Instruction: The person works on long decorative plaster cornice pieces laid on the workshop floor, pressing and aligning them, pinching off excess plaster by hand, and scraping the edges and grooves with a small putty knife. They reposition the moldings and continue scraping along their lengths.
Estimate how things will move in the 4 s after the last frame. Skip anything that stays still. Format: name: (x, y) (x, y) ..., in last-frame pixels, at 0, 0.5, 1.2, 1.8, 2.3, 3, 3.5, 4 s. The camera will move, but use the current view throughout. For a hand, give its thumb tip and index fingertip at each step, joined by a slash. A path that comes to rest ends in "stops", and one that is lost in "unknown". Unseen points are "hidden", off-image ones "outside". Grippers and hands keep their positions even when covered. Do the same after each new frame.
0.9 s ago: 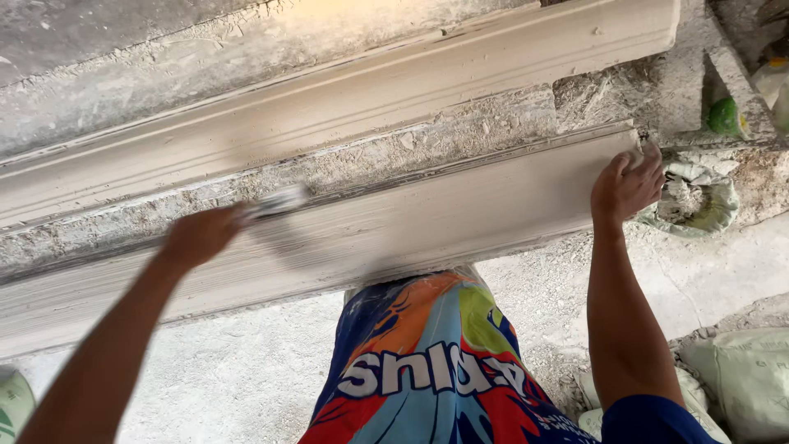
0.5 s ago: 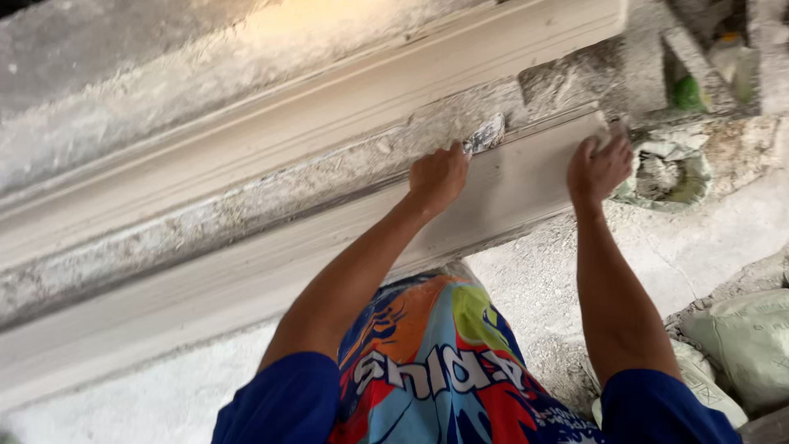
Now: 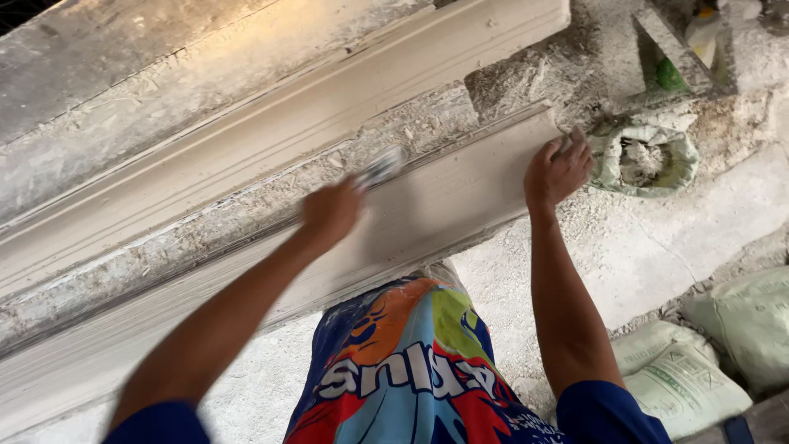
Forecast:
small plaster-covered putty knife: (376, 171) (402, 167) (392, 174) (400, 170) (473, 139) (505, 124) (303, 247) (113, 363)
left hand: (370, 186)/(363, 177) (392, 177)/(407, 159) (384, 183)/(394, 171) (396, 179)/(407, 164) (468, 138)/(466, 135) (482, 137)/(482, 137) (553, 115)/(547, 117) (133, 376)/(125, 364)
right hand: (563, 123)/(583, 111) (565, 129)/(585, 110) (556, 130)/(575, 118) (554, 133)/(570, 119) (550, 142)/(568, 129) (549, 145)/(565, 131) (540, 138)/(565, 127) (293, 134)/(303, 112)

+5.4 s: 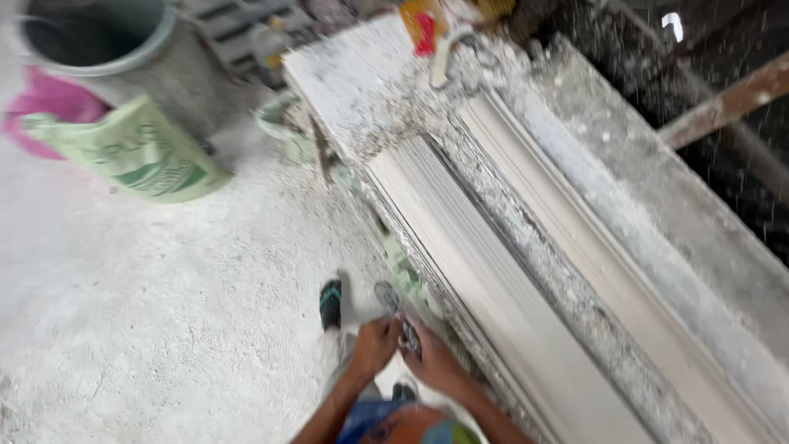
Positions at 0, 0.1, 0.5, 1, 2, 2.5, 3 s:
small plaster-covered putty knife: (398, 317) (399, 306) (397, 257) (376, 231) (434, 308) (372, 236) (389, 212)
left hand: (400, 315)/(398, 326) (392, 301)/(393, 307) (375, 252)/(386, 228) (367, 249)/(371, 228) (397, 286)/(417, 270) (364, 259)/(368, 261) (374, 208)/(393, 225)
right hand: (399, 344)/(402, 307) (399, 326)/(402, 297) (393, 273)/(402, 250) (375, 246)/(380, 222) (425, 312)/(436, 292) (342, 271)/(366, 249) (465, 353)/(505, 379)

